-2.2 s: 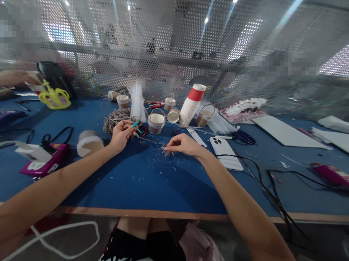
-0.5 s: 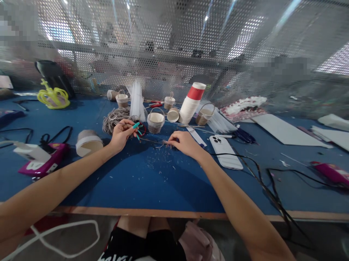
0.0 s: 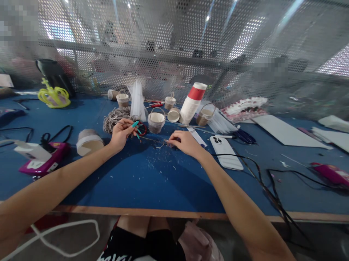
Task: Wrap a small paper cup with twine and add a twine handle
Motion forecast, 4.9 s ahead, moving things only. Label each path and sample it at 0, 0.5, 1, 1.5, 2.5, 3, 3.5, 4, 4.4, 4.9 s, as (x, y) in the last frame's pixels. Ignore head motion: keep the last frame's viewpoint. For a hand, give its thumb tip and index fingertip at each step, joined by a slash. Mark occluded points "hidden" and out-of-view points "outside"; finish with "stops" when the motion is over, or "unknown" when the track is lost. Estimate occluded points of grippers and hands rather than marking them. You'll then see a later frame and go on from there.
right hand: (168, 140)/(170, 145) (163, 146)/(169, 147) (169, 142)/(171, 145) (171, 138)/(174, 143) (171, 140)/(169, 145) (171, 139)/(169, 143) (171, 139)/(169, 142) (170, 139)/(170, 141) (169, 142)/(170, 143) (166, 142)/(170, 144)

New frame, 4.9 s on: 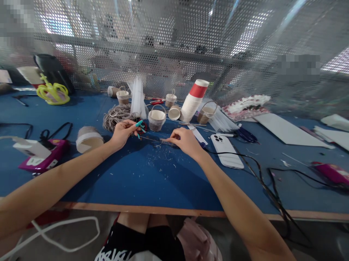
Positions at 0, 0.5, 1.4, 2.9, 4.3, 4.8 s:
right hand: (166, 139)/(171, 142) (169, 139)/(168, 141) (166, 139)/(167, 137) (165, 137)/(165, 141) (163, 140)/(160, 141) (164, 137)/(163, 143)

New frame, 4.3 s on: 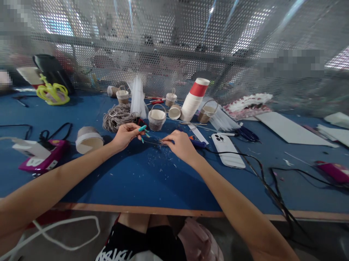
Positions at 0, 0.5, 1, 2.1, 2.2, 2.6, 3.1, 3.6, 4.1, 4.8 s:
small teal snips: (143, 129) (143, 128) (144, 132) (147, 132) stops

